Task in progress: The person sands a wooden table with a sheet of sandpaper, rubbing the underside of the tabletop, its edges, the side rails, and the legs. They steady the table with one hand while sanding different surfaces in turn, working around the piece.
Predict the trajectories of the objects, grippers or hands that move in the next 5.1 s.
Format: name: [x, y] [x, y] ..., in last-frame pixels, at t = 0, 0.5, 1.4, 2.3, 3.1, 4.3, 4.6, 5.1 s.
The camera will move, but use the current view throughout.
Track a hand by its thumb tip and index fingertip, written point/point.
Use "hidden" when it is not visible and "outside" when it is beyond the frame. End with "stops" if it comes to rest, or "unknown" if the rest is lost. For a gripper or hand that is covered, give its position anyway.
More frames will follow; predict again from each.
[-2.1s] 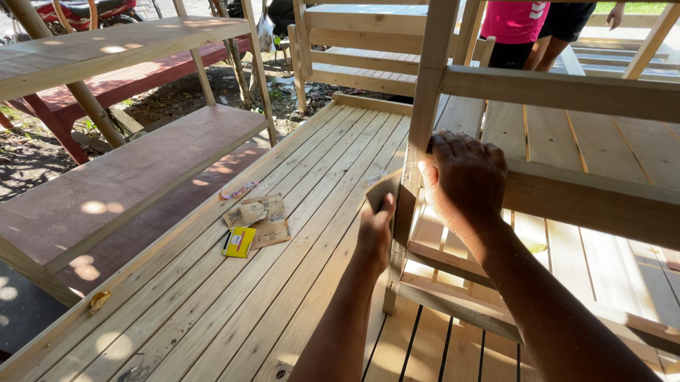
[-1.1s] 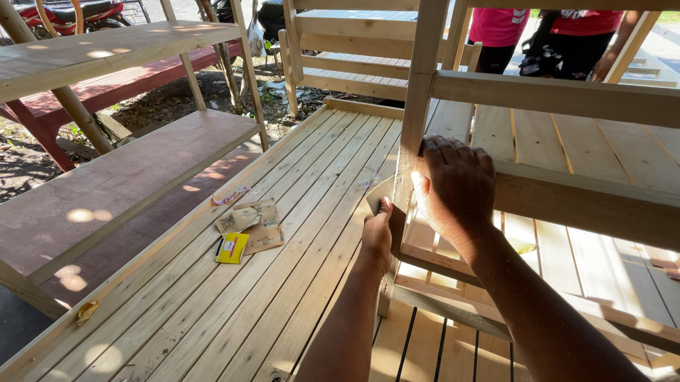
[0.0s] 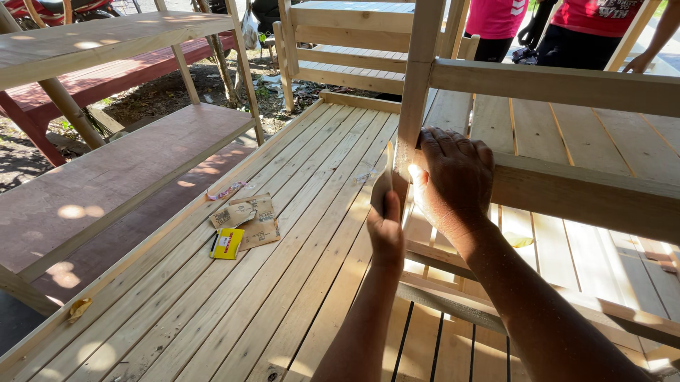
dark sandpaper sheet: [382, 188] [389, 201] [374, 247] [374, 256] [376, 264] [376, 273] stops
left hand: [390, 187]/[396, 178] [396, 206]/[396, 194] [379, 242]/[392, 245] [378, 255]/[386, 256] [376, 267]/[389, 272] [378, 264]/[380, 286] [383, 263]/[387, 282] [378, 266]/[385, 279]
right hand: [417, 165]/[424, 133] [426, 172]/[425, 136] [397, 247]/[406, 251] [397, 249]/[407, 245] [386, 254]/[410, 249] [387, 263]/[410, 262] stops

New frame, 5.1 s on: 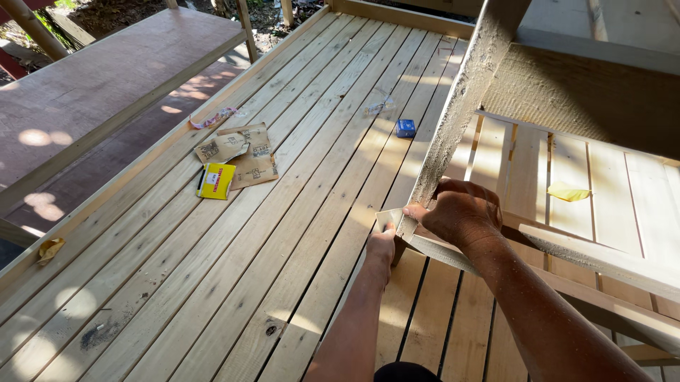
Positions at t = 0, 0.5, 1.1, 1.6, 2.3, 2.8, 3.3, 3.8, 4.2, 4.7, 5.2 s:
dark sandpaper sheet: [389, 221] [382, 224] [392, 225] [387, 238] [389, 214] [387, 210] [384, 221] [383, 223] [388, 208] [388, 186] [389, 186]
left hand: [392, 214]/[398, 228] [387, 226]/[394, 234] [395, 224]/[408, 222] [394, 227]/[400, 225] [392, 215]/[399, 224] [392, 212]/[397, 224] [396, 216]/[395, 227] [394, 220]/[395, 232] [394, 204]/[403, 211] [395, 181]/[407, 190] [397, 181]/[406, 191]
right hand: [406, 212]/[431, 211] [403, 211]/[426, 204] [412, 187]/[437, 218] [420, 179]/[428, 201] [420, 178]/[430, 206] [420, 179]/[428, 204] [418, 179]/[431, 206] [414, 179]/[429, 199] [416, 178]/[430, 197] [467, 229]/[474, 213] [476, 227]/[474, 209]

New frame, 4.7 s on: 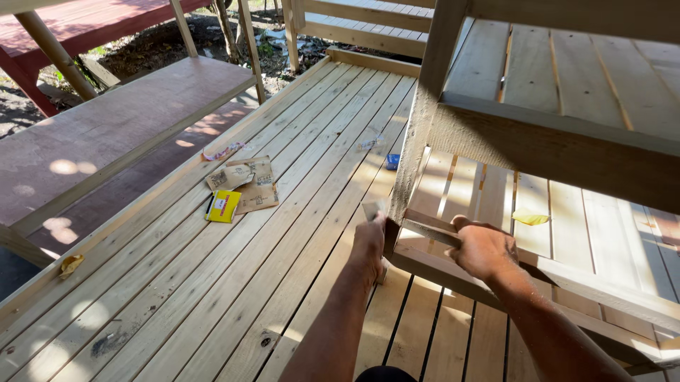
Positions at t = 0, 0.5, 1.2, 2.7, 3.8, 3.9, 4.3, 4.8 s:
dark sandpaper sheet: [374, 211] [374, 211] [374, 149] [375, 117] [389, 19] [391, 23] outside outside
left hand: [380, 206]/[391, 215] [381, 206]/[390, 215] [386, 159]/[399, 164] [389, 113]/[405, 116] [402, 37]/[418, 50] [404, 39]/[419, 54] outside [414, 5]/[423, 11]
right hand: [442, 249]/[449, 235] [450, 247]/[449, 232] [438, 255]/[447, 225] [436, 258]/[445, 218] [541, 67]/[545, 43] [556, 50]/outside [548, 22]/[555, 17] [531, 27]/[542, 11]

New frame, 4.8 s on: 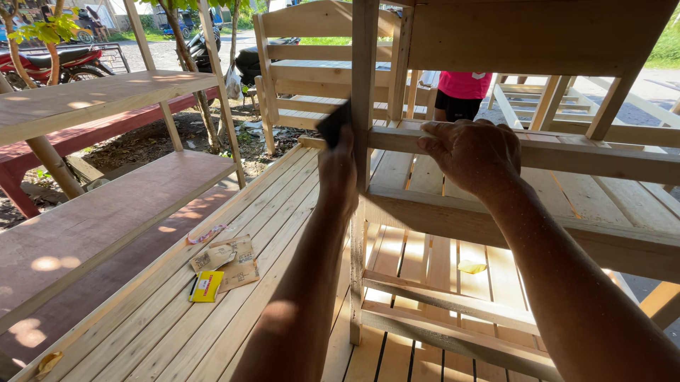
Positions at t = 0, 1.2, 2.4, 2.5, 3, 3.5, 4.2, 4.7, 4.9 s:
dark sandpaper sheet: [336, 124] [350, 182] [353, 224] [351, 193] [359, 249] [352, 173] [504, 226] [404, 204] [528, 227]
left hand: [347, 130]/[356, 130] [379, 197]/[361, 166] [382, 232]/[363, 198] [383, 214]/[363, 177] [383, 251]/[373, 225] [385, 194]/[369, 167] [535, 239]/[523, 199] [436, 215]/[451, 189] [543, 245]/[571, 218]
right hand: [419, 142]/[428, 130] [421, 143]/[430, 132] [420, 141]/[431, 130] [421, 142]/[433, 131] [421, 144]/[434, 131] [421, 143]/[432, 130] [418, 146]/[426, 131] [595, 147]/[592, 143] [601, 148]/[585, 146]

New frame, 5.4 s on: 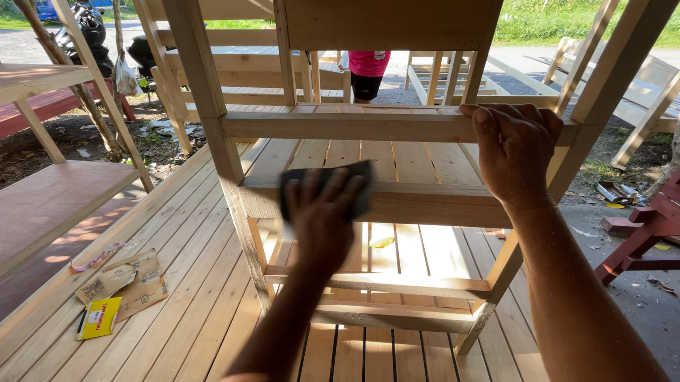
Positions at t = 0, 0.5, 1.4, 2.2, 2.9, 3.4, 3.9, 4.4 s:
dark sandpaper sheet: [325, 193] [404, 199] [287, 205] [348, 217] [410, 215] [396, 197] [308, 190] [450, 193]
left hand: [349, 205]/[364, 180] [407, 218]/[437, 199] [313, 226]/[326, 190] [372, 236]/[380, 200] [404, 232]/[436, 211] [401, 224]/[422, 184] [338, 203]/[349, 178] [469, 219]/[492, 200]
right hand: [480, 109]/[467, 112] [477, 113]/[466, 113] [457, 113]/[451, 115] [432, 116]/[428, 117] [433, 117]/[430, 115] [437, 117]/[436, 113] [438, 118]/[438, 118] [436, 119]/[435, 113]

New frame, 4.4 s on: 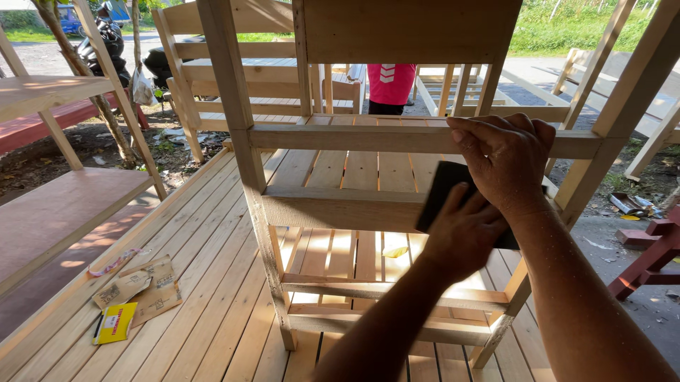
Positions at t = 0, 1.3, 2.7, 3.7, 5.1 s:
dark sandpaper sheet: [467, 204] [435, 211] [460, 233] [392, 224] [406, 227]
left hand: [486, 230]/[510, 211] [434, 236]/[475, 213] [467, 261]/[501, 245] [399, 252]/[428, 229] [402, 251]/[449, 241]
right hand: [455, 131]/[453, 125] [454, 130]/[455, 129] [443, 129]/[444, 125] [450, 132]/[451, 130] [439, 137]/[440, 126]

